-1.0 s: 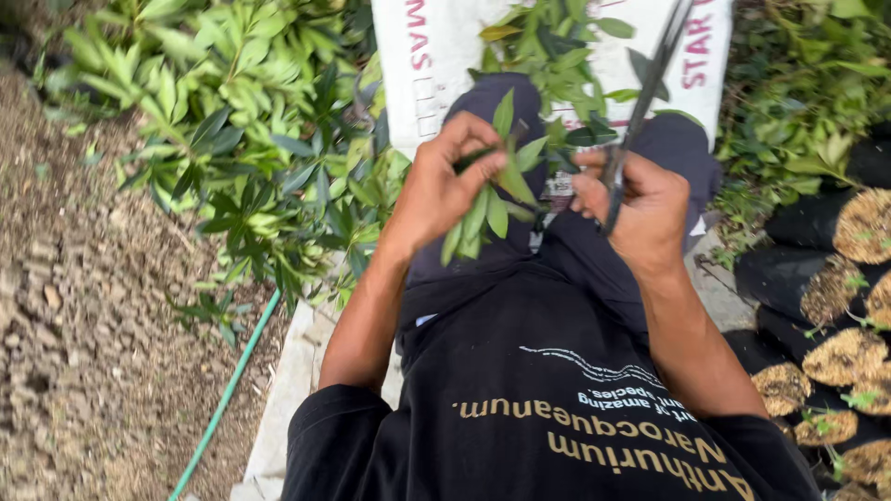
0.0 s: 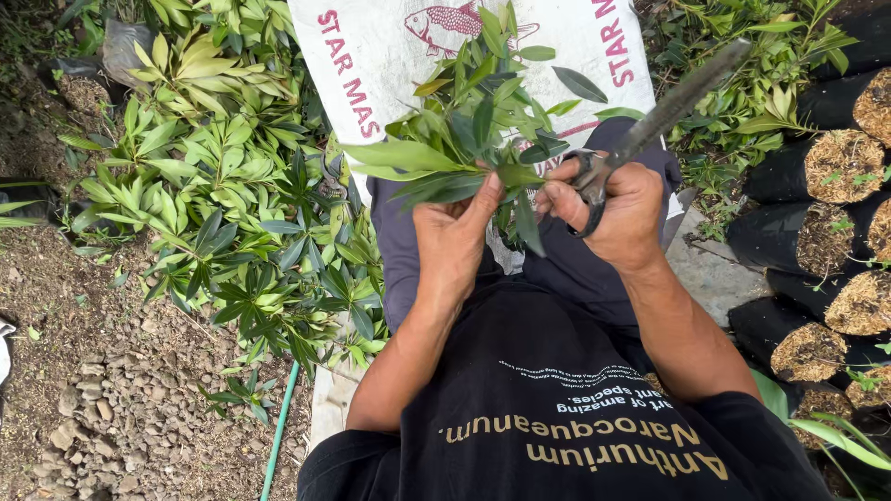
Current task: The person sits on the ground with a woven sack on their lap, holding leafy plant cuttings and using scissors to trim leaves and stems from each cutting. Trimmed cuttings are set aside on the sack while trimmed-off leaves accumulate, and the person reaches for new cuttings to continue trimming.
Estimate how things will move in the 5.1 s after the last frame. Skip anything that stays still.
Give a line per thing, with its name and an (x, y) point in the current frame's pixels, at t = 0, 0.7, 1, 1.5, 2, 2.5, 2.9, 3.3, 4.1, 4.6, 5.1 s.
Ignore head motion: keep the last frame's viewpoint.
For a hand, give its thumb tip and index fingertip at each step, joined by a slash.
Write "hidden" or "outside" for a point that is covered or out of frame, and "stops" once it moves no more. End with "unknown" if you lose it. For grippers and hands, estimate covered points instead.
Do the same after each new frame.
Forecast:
black-handled metal scissors: (620, 153) (532, 198) (557, 194) (542, 226) (540, 225) (550, 209) (552, 191) (551, 201) (603, 144) (547, 183) (511, 256)
leafy green plant cutting: (459, 164) (455, 167) (468, 124) (495, 150) (491, 160) (491, 145) (509, 149) (490, 128) (534, 126) (476, 159) (408, 128)
left hand: (494, 179)/(493, 171) (483, 174)/(479, 166) (487, 133)/(488, 133) (510, 186)/(512, 185) (518, 195)/(520, 189) (496, 192)/(497, 190) (502, 200)/(497, 196) (490, 180)/(480, 165) (459, 198)/(421, 176) (495, 177)/(494, 170) (419, 137)/(432, 144)
right hand: (552, 186)/(553, 177) (532, 237)/(517, 257) (548, 224)/(541, 249) (533, 266)/(529, 251) (536, 266)/(543, 279) (522, 250)/(569, 206) (520, 224)/(577, 180) (534, 232)/(556, 229) (550, 201)/(541, 199) (522, 240)/(516, 239) (498, 292)/(490, 271)

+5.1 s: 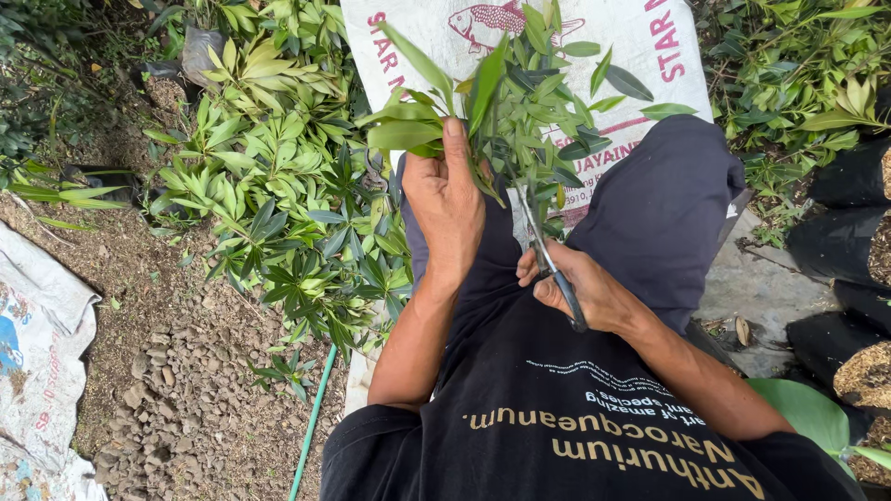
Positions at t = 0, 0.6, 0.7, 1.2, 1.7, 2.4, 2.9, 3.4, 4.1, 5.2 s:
black-handled metal scissors: (543, 250) (540, 230) (539, 225) (582, 198) (544, 217) (580, 175) (562, 221) (576, 240) (554, 236) (634, 205)
leafy green plant cutting: (443, 118) (467, 144) (464, 141) (485, 164) (512, 174) (493, 159) (509, 169) (457, 141) (495, 161) hidden
left hand: (453, 127)/(465, 135) (491, 153)/(502, 164) (494, 154)/(506, 166) (511, 183)/(511, 189) (500, 184)/(498, 184) (507, 157)/(514, 148) (528, 207)/(526, 203) (452, 149)/(465, 148) (504, 193)/(513, 180) (425, 156)/(413, 137)
right hand: (527, 285)/(521, 265) (538, 274)/(542, 285) (545, 283)/(541, 287) (569, 246)/(575, 258) (527, 264)/(558, 236) (545, 216)/(534, 220) (543, 226)/(561, 219) (546, 279)/(554, 235) (560, 290)/(548, 271) (609, 209)/(606, 218)

